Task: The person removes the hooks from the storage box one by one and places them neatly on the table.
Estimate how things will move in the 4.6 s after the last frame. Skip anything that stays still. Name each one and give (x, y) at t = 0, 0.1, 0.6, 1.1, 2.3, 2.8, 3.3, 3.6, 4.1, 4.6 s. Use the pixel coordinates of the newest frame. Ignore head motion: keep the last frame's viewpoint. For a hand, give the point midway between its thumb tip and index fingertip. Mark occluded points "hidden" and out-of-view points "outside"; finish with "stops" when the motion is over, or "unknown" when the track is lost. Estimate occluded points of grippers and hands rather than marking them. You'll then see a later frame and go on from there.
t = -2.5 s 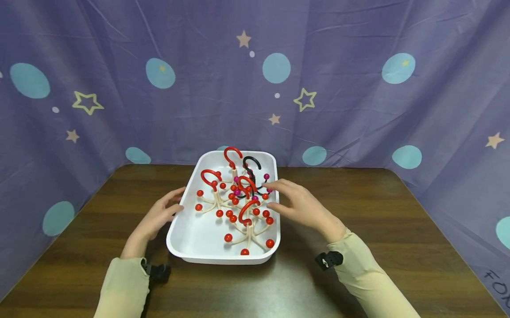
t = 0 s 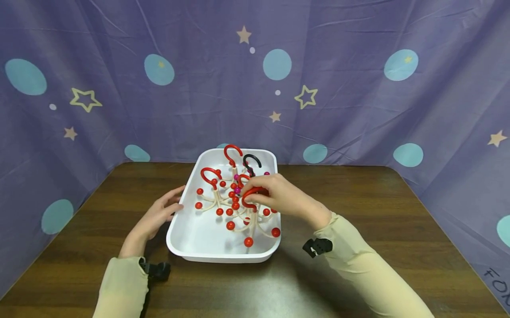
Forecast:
cream multi-prong hanger with red hook and red balls: (253, 215) (254, 214) (260, 209) (268, 203) (290, 191) (297, 184) (301, 179) stops
right hand: (238, 200) (239, 198) (245, 191) (253, 186) (277, 172) (285, 163) (291, 157) stops

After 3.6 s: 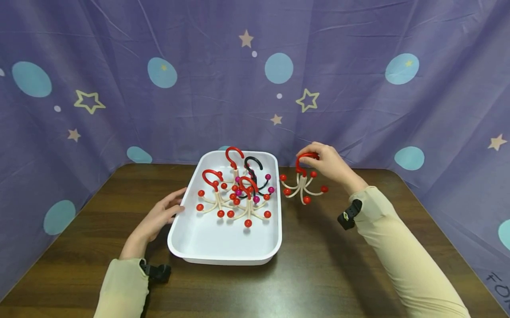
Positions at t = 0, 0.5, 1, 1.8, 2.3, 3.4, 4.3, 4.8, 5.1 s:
right hand: (292, 159) (292, 158) (294, 156) (294, 155) (296, 153) (277, 162) (239, 181) (233, 183) (233, 185)

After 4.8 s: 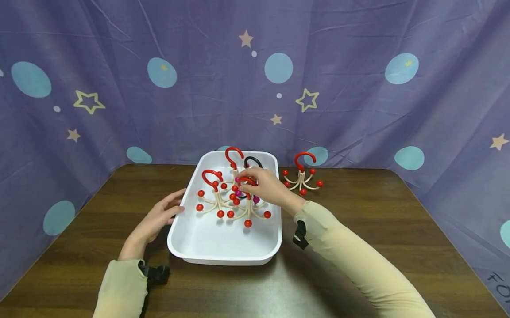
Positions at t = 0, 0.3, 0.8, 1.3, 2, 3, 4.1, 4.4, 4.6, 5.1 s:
cream multi-prong hanger with red hook and red balls: (249, 203) (250, 203) (249, 203) (251, 201) (253, 192) (277, 181) (315, 179) (326, 177) (331, 175) (340, 172)
right hand: (232, 183) (232, 185) (232, 186) (233, 184) (238, 175) (264, 156) (306, 155) (318, 152) (325, 150) (335, 146)

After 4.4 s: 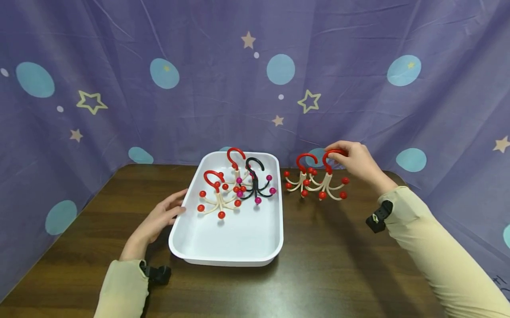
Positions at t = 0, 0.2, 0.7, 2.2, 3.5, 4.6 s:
cream multi-prong hanger with red hook and red balls: (328, 178) (333, 176) (342, 173) (336, 177) stops
right hand: (320, 154) (327, 151) (337, 147) (330, 155) (306, 141) (255, 154)

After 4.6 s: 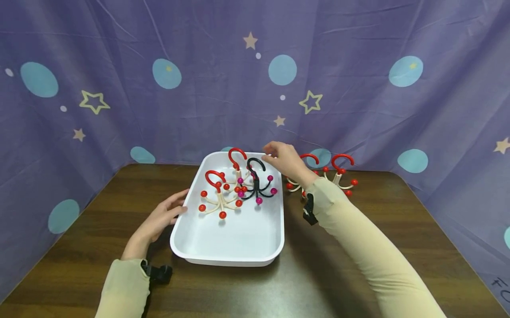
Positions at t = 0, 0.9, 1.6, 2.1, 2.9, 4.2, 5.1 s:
black multi-prong hanger with magenta balls: (256, 181) (256, 181) (256, 181) (257, 180) (262, 174) (288, 180) (305, 191)
right hand: (256, 154) (250, 160) (247, 162) (247, 158) (253, 149) (284, 154) (299, 168)

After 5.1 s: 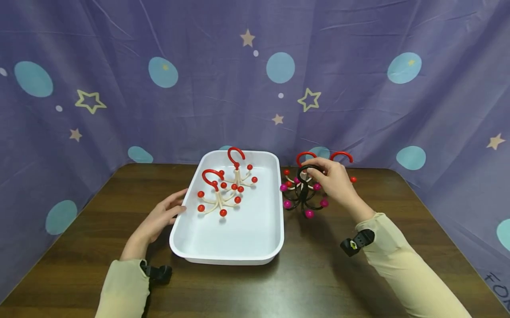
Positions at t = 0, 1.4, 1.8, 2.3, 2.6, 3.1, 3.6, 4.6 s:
right hand: (298, 167) (304, 177) (299, 174) (283, 162) (269, 161) (247, 159) (233, 161) (208, 169)

